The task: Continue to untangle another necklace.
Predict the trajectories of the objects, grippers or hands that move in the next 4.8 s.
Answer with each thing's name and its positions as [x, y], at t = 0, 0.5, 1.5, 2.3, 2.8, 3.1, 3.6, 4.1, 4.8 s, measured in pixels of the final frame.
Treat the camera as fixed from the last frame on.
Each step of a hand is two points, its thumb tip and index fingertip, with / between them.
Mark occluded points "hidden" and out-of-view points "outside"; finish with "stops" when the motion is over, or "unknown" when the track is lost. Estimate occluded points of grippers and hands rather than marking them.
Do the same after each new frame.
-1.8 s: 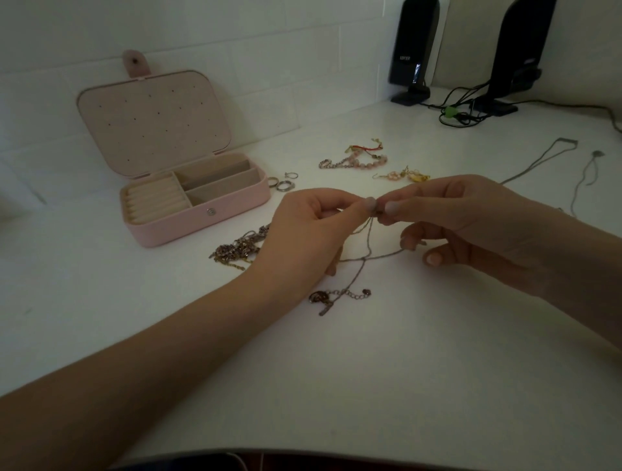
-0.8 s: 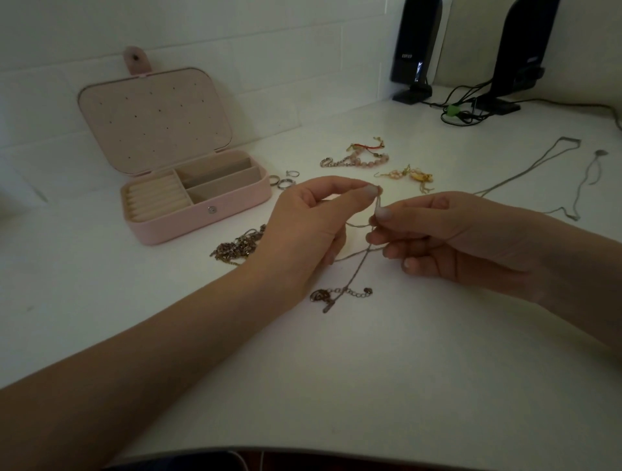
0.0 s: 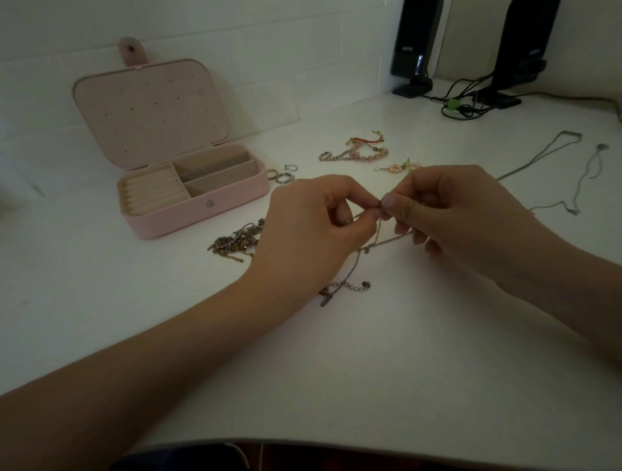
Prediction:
left hand: [376, 209]/[381, 211] [373, 202]/[371, 207] [371, 205]/[374, 211] [370, 200]/[370, 208] [371, 196]/[373, 203] [375, 194]/[375, 205] [375, 195]/[379, 203] [381, 202]/[376, 201] [373, 204]/[380, 204]
right hand: [375, 192]/[379, 211] [373, 197]/[374, 210] [386, 206]/[381, 209] [374, 209]/[374, 213] [370, 206]/[372, 215] [369, 201]/[367, 212] [371, 210]/[372, 223] [379, 214]/[375, 222] [375, 209]/[382, 213]

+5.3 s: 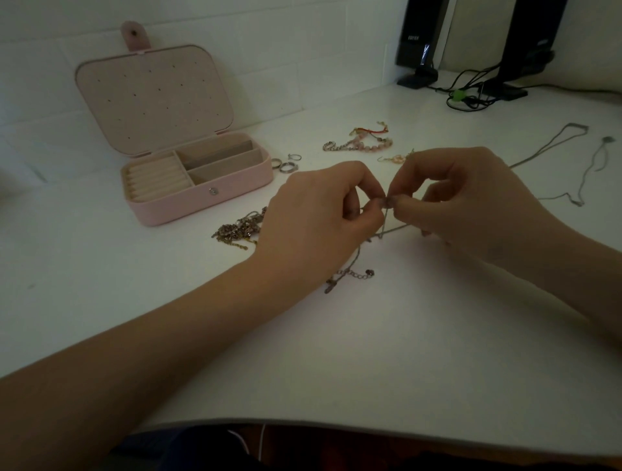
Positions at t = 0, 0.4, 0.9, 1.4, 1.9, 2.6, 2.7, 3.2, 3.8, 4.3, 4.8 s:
right hand: [386, 202]/[388, 204] [390, 204]/[391, 203] [381, 194]/[379, 201] [375, 193]/[382, 206] [385, 198]/[385, 204] [383, 197]/[385, 206] [385, 195]/[385, 203] [385, 199]/[388, 204] [382, 201]/[380, 209] [382, 199]/[380, 208] [397, 201]/[390, 207]

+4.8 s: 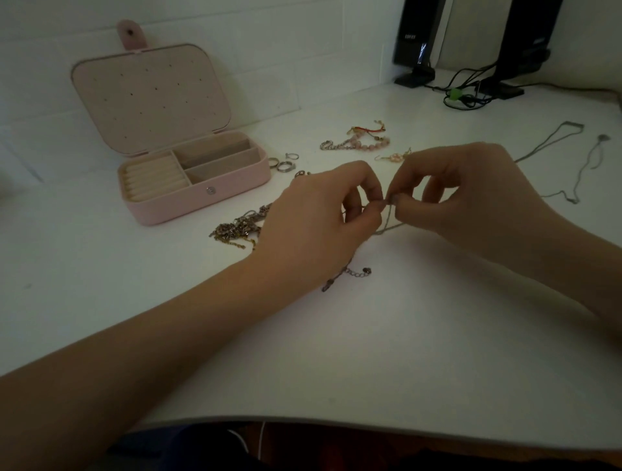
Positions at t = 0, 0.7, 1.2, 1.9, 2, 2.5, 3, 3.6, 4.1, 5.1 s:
left hand: [379, 202]/[377, 204] [379, 190]/[379, 197] [373, 199]/[375, 198] [369, 199]/[374, 200] [367, 201]/[373, 205] [368, 208]/[371, 210] [373, 187]/[379, 191] [371, 195]/[373, 200] [367, 204]/[370, 210] [370, 196]/[371, 206]
right hand: [393, 199]/[386, 205] [393, 186]/[389, 186] [388, 194]/[381, 199] [386, 201]/[385, 205] [385, 204]/[382, 206] [383, 206]/[386, 208] [389, 190]/[385, 193] [384, 197]/[381, 197] [386, 203]/[387, 204] [382, 209]/[384, 210]

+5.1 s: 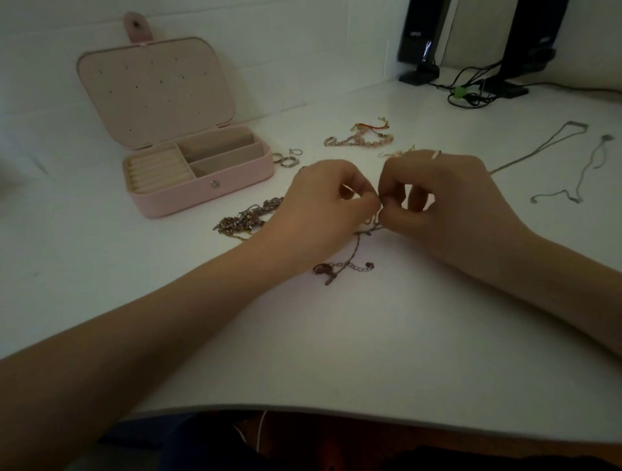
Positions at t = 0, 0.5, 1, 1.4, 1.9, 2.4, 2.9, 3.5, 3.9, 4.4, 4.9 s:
left hand: [373, 191]/[374, 201] [374, 184]/[375, 195] [376, 193]/[376, 200] [363, 180]/[362, 189] [377, 186]/[378, 194] [371, 189]/[373, 196] [371, 183]/[372, 197] [378, 193]/[379, 196] [373, 192]/[383, 198] [373, 176]/[381, 180] [375, 187]/[387, 182]
right hand: [386, 204]/[388, 206] [379, 187]/[379, 193] [385, 200]/[391, 202] [385, 190]/[388, 196] [386, 187]/[386, 190] [383, 189]/[385, 192] [388, 183]/[387, 188] [383, 193]/[388, 198] [391, 187]/[390, 191] [395, 183]/[392, 186] [385, 188]/[388, 191]

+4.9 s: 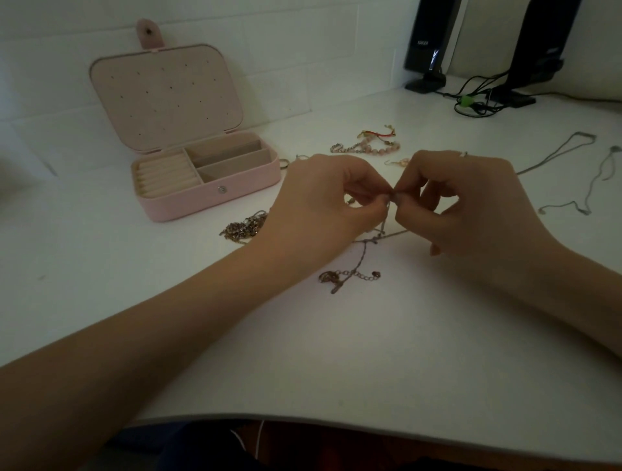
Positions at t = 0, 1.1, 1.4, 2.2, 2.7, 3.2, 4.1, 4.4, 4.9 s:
left hand: [382, 196]/[395, 191] [382, 189]/[384, 199] [382, 193]/[384, 203] [379, 187]/[386, 200] [384, 188]/[392, 202] [386, 195]/[390, 196] [387, 204]/[387, 205] [386, 203]/[378, 209] [389, 186]/[393, 195]
right hand: [393, 197]/[396, 200] [384, 194]/[380, 194] [389, 194]/[391, 199] [386, 189]/[387, 194] [390, 191]/[396, 197] [393, 185]/[393, 191] [390, 195]/[389, 200] [386, 189]/[381, 204] [390, 181]/[391, 188]

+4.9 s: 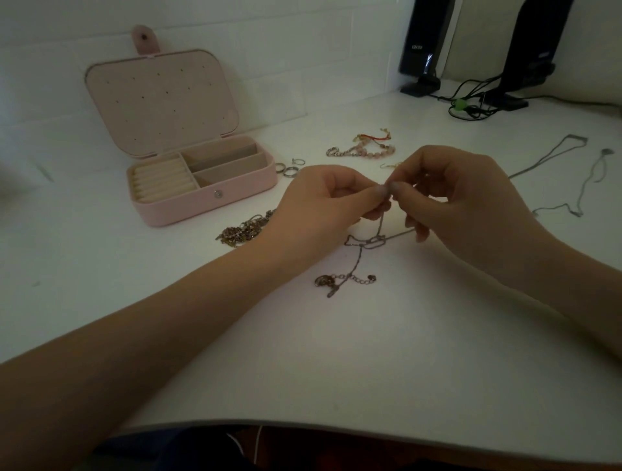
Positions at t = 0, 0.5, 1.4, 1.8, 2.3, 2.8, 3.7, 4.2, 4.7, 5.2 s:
left hand: [384, 190]/[388, 198] [383, 195]/[386, 200] [376, 199]/[373, 202] [373, 190]/[373, 195] [378, 206]/[378, 209] [381, 183]/[380, 182] [379, 200]/[380, 197] [383, 195]/[376, 196] [383, 196]/[390, 201] [372, 173]/[359, 194]
right hand: [385, 185]/[385, 192] [389, 185]/[387, 186] [383, 195]/[383, 198] [380, 189]/[372, 184] [385, 199]/[383, 203] [381, 189]/[383, 196] [385, 192]/[385, 193] [386, 186]/[384, 193] [384, 191]/[387, 198] [411, 168]/[410, 166]

